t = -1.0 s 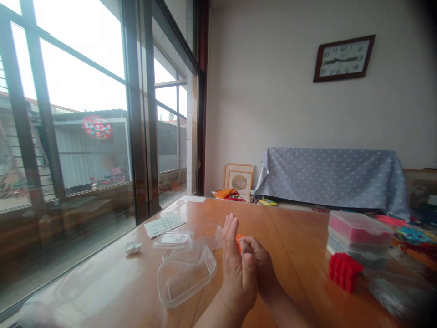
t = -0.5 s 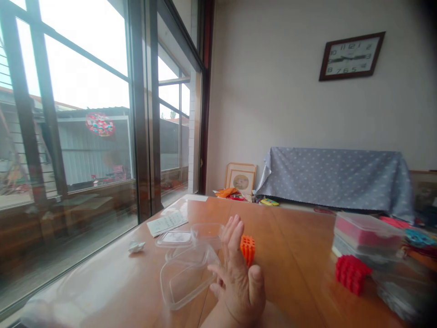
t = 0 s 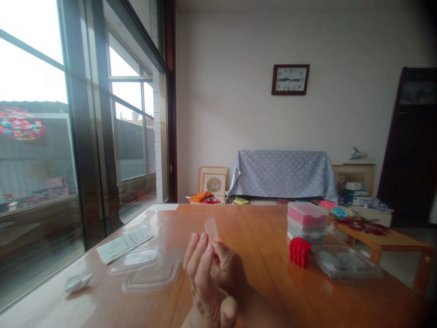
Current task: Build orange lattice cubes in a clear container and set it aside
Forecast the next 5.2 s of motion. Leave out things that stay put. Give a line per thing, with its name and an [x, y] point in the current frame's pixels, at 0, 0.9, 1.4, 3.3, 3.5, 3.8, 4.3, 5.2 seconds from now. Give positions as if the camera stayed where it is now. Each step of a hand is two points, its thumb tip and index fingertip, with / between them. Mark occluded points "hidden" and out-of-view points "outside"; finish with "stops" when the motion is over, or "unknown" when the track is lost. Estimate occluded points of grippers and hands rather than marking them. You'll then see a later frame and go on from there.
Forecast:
clear plastic container: [201, 283] [254, 267] [254, 266] [243, 267] [246, 266] [246, 263] stops
left hand: [234, 306]/[209, 247] [195, 233]/[200, 231] [212, 250]/[206, 238] unknown

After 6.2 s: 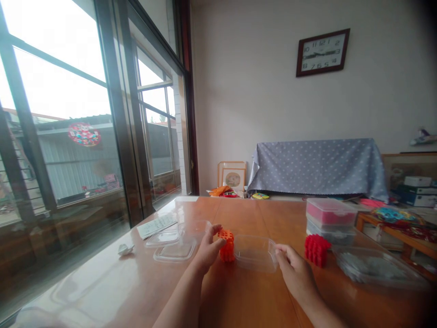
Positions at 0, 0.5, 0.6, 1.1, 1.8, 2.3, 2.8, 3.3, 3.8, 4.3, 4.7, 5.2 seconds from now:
orange lattice piece: [225, 235] [223, 231] [223, 230] [256, 244] hidden hidden hidden [270, 259] [267, 257] stops
orange lattice piece: hidden hidden hidden [224, 237] [224, 237] [224, 237] [224, 237] [224, 237] [224, 237] [224, 237] [226, 237] [260, 244]
left hand: [224, 240]/[222, 228] [224, 236]/[219, 224] [224, 235]/[219, 224] [254, 254]/[254, 237] [260, 251]/[265, 250] [261, 250]/[259, 258] unknown
right hand: [278, 251]/[275, 251] [279, 249]/[276, 249] [279, 249]/[276, 249] [287, 243]/[284, 240] [293, 240]/[287, 239] [292, 240]/[286, 240] [291, 240]/[285, 240] [279, 248]/[275, 249] [282, 245]/[279, 251] [282, 247]/[278, 247] stops

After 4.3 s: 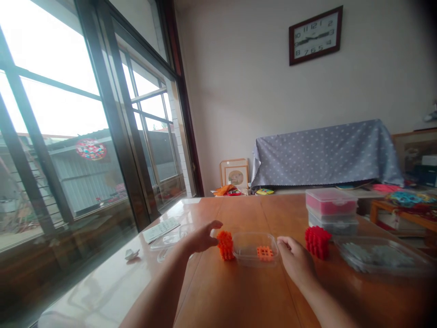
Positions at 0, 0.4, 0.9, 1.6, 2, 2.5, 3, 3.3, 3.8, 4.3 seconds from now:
orange lattice piece: [225, 236] [224, 236] [257, 241] [267, 249] [266, 250] [266, 250] [266, 250] [266, 250] hidden hidden
orange lattice piece: hidden hidden [224, 237] [224, 237] [224, 237] [224, 237] [229, 231] [259, 243] [266, 248] [266, 251]
left hand: [214, 243]/[223, 227] [215, 243]/[222, 230] [251, 246]/[252, 238] [255, 251]/[261, 249] [244, 235]/[249, 232] [217, 244]/[223, 230] [225, 237]/[228, 229] [253, 248]/[254, 240] [258, 248]/[260, 247] [253, 233]/[255, 235]

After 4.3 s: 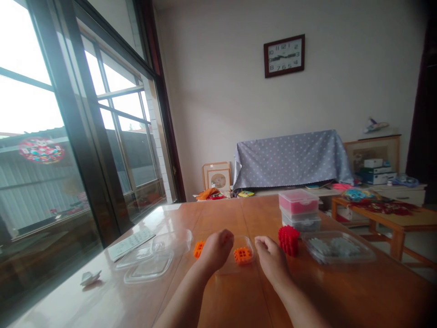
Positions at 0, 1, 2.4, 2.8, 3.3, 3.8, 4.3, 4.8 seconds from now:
orange lattice piece: [199, 247] [199, 247] [199, 247] [199, 247] [199, 247] [199, 247] [200, 249] [232, 246]
left hand: [230, 239]/[233, 241] [183, 237]/[197, 240] [183, 236]/[198, 241] stops
right hand: [258, 241]/[254, 242] [251, 246]/[253, 245] [260, 241]/[258, 236] [244, 245]/[242, 247] [241, 245]/[242, 252] [208, 251]/[210, 241] [201, 258]/[202, 249] [236, 253]/[233, 241]

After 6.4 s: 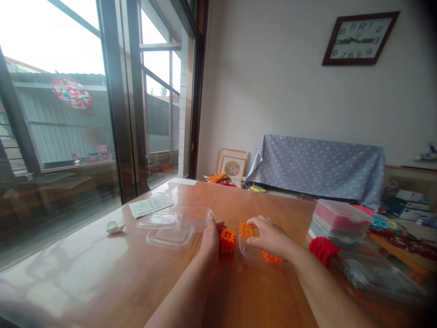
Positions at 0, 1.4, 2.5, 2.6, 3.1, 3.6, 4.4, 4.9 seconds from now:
orange lattice piece: [247, 231] hidden [273, 256] stops
orange lattice piece: [228, 236] [229, 235] [245, 230] [252, 234] [252, 248] stops
orange lattice piece: hidden hidden [229, 236] [229, 236] [229, 236] [229, 236] [230, 235] [249, 232]
right hand: [251, 240]/[248, 227] [229, 243]/[233, 237] [250, 239]/[245, 226] [257, 244]/[251, 232] [258, 246]/[255, 241] [262, 237]/[256, 237] [232, 245]/[236, 238] [255, 242]/[252, 230]

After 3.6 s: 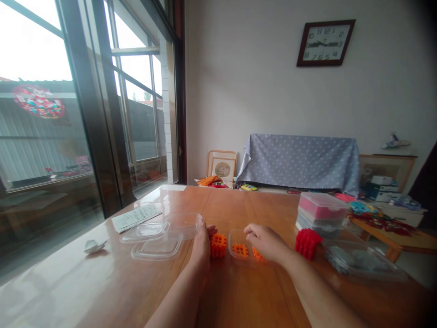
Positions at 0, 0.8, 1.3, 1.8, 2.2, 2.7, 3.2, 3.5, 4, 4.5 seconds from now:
orange lattice piece: [218, 240] [219, 239] [238, 233] [242, 250] [236, 248] hidden hidden hidden [239, 251] hidden
orange lattice piece: hidden hidden [218, 241] [218, 241] [218, 241] [218, 241] [218, 241] [218, 241] [241, 235] [239, 248]
right hand: [250, 237]/[245, 238] [221, 250]/[225, 241] [243, 243]/[241, 231] [249, 248]/[241, 237] [243, 246]/[239, 250] [226, 242]/[224, 233] [222, 250]/[222, 240] [219, 253]/[218, 240] [243, 245]/[245, 232] [246, 246]/[240, 235]

